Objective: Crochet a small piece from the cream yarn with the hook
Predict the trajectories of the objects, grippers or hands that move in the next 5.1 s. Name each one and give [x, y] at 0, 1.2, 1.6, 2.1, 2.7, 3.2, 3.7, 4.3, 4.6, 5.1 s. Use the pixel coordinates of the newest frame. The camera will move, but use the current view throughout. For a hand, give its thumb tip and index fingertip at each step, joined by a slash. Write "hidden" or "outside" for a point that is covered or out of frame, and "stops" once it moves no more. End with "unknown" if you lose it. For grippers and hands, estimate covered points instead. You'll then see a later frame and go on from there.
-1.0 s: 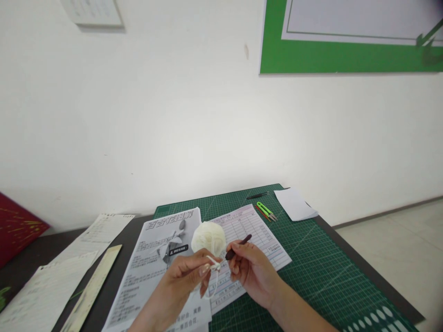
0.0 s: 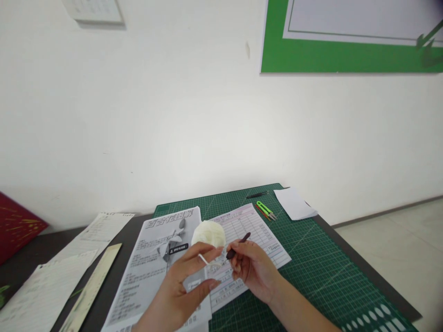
small cream crochet piece with working yarn: [213, 266] [214, 265] [216, 261] [223, 263] [230, 269] [230, 264] [234, 270] [227, 261] [224, 259] [219, 253]
left hand: [215, 283]/[223, 253] [220, 264]/[210, 229] [219, 264]/[212, 232] [204, 265]/[212, 259] [198, 242]/[208, 246] [152, 228]/[174, 220] [214, 266]/[214, 294] [230, 267]/[231, 234] [228, 264]/[229, 237] [225, 252]/[216, 219]
right hand: [231, 243]/[227, 251] [228, 245]/[223, 248] [231, 242]/[225, 246] [235, 239]/[232, 246] [235, 240]/[232, 249] [237, 235]/[234, 243] [236, 240]/[232, 251] [237, 237]/[232, 244] [238, 236]/[234, 243] [237, 238]/[232, 240]

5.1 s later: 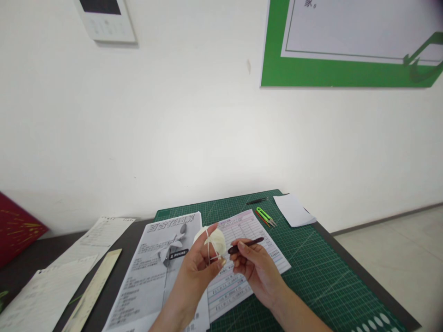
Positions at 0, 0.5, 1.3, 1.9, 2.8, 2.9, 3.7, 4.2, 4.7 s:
dark-handled crochet hook: [242, 246] [242, 246] [244, 246] [244, 252] [256, 246] [256, 248] [251, 283] [247, 275] [240, 286]
left hand: [227, 257]/[218, 225] [224, 254]/[217, 228] [223, 250]/[204, 226] [220, 251]/[208, 225] [228, 260]/[211, 230] [227, 259]/[210, 230] [220, 254]/[203, 231] [219, 254]/[204, 229] [216, 254]/[194, 228]
right hand: [239, 243]/[233, 245] [238, 244]/[233, 244] [237, 246]/[232, 244] [237, 252]/[234, 248] [250, 247]/[243, 252] [250, 250]/[242, 255] [240, 281]/[229, 275] [238, 275]/[227, 270] [235, 289]/[223, 275]

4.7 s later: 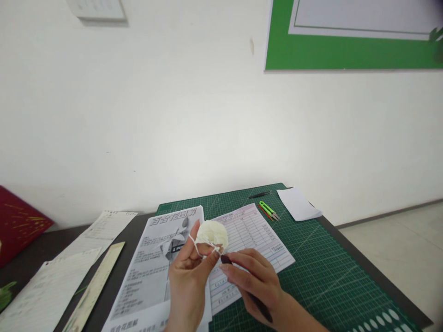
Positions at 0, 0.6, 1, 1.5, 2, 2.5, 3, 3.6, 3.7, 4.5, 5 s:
dark-handled crochet hook: [242, 282] [260, 255] [263, 244] [250, 242] [242, 273] [253, 251] [256, 248] [258, 243] [256, 240] [246, 241] [245, 243]
small cream crochet piece with working yarn: [217, 250] [221, 250] [224, 256] [228, 253] [220, 250] [219, 251] [218, 253] [217, 256] [218, 257] [226, 252] [226, 254]
left hand: [217, 249]/[194, 222] [222, 248]/[200, 219] [226, 253]/[211, 222] [229, 253]/[213, 225] [225, 251]/[217, 224] [219, 253]/[216, 224] [218, 254]/[214, 223] [218, 259]/[216, 227] [220, 260]/[218, 227] [230, 253]/[222, 225] [228, 252]/[225, 233]
right hand: [237, 284]/[224, 270] [251, 256]/[242, 253] [256, 246]/[248, 247] [244, 241]/[238, 239] [237, 270]/[224, 259] [244, 254]/[241, 248] [248, 250]/[245, 245] [254, 245]/[248, 244] [253, 240]/[248, 242] [240, 240]/[234, 241] [240, 243]/[234, 244]

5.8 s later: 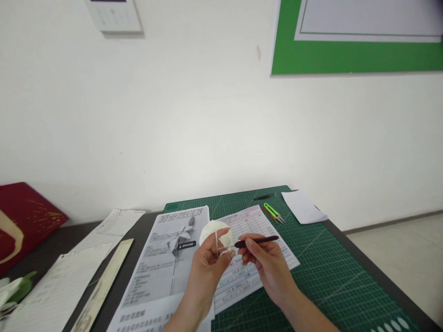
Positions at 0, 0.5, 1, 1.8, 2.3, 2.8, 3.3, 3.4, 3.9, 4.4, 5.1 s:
dark-handled crochet hook: [253, 242] [252, 241] [252, 241] [253, 241] [252, 260] [258, 240] [267, 239] [268, 240] [251, 242] [255, 239] [262, 238]
small cream crochet piece with working yarn: [232, 250] [232, 250] [231, 247] [231, 248] [229, 248] [235, 255] [233, 256] [233, 256] [231, 254] [233, 257] [234, 261]
left hand: [234, 251]/[229, 231] [236, 249]/[230, 229] [233, 248]/[229, 232] [235, 248]/[221, 223] [232, 248]/[222, 224] [236, 254]/[223, 227] [234, 254]/[223, 227] [235, 254]/[223, 227] [234, 255]/[223, 226] [234, 258]/[221, 228] [237, 261]/[227, 230]
right hand: [247, 241]/[241, 240] [247, 239]/[241, 240] [247, 240]/[241, 241] [247, 239]/[241, 237] [245, 260]/[237, 252] [257, 238]/[251, 241] [264, 240]/[256, 245] [264, 241]/[256, 247] [249, 241]/[243, 241] [255, 236]/[250, 240] [261, 237]/[256, 242]

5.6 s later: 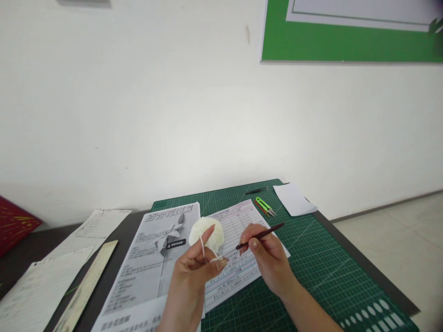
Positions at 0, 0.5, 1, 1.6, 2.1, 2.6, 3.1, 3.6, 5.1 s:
dark-handled crochet hook: [255, 238] [255, 255] [243, 236] [237, 241] [240, 238] [250, 235] [256, 237] [261, 257] [245, 268]
small cream crochet piece with working yarn: [221, 259] [219, 255] [222, 256] [221, 255] [222, 258] [224, 262] [222, 261] [218, 258] [214, 246]
left hand: [225, 258]/[214, 226] [221, 253]/[208, 225] [226, 255]/[212, 224] [222, 255]/[206, 226] [224, 258]/[208, 229] [226, 261]/[212, 230] [224, 259]/[209, 231] [219, 259]/[201, 231] [212, 247]/[203, 225]
right hand: [251, 240]/[244, 244] [245, 257]/[237, 256] [242, 231]/[238, 238] [237, 236]/[230, 241] [240, 234]/[235, 240] [249, 232]/[245, 239] [253, 238]/[246, 244] [250, 262]/[242, 259] [236, 268]/[224, 258]

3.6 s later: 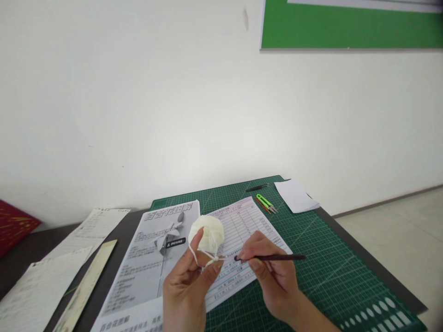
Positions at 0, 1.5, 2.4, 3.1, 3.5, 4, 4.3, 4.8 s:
dark-handled crochet hook: [263, 258] [246, 269] [238, 275] [257, 242] [255, 231] [246, 233] [244, 235] [241, 238]
small cream crochet piece with working yarn: [218, 259] [213, 247] [213, 247] [219, 254] [220, 256] [214, 248] [212, 248] [217, 244]
left hand: [218, 260]/[200, 230] [211, 248]/[202, 224] [214, 248]/[205, 227] [218, 253]/[213, 228] [218, 255]/[216, 232] [219, 253]/[217, 231] [218, 249]/[215, 232] [218, 245]/[205, 226]
right hand: [252, 263]/[243, 261] [236, 269]/[223, 260] [232, 276]/[218, 262] [251, 242]/[242, 245] [251, 229]/[245, 237] [241, 229]/[236, 233] [240, 230]/[235, 235] [237, 235]/[231, 235]

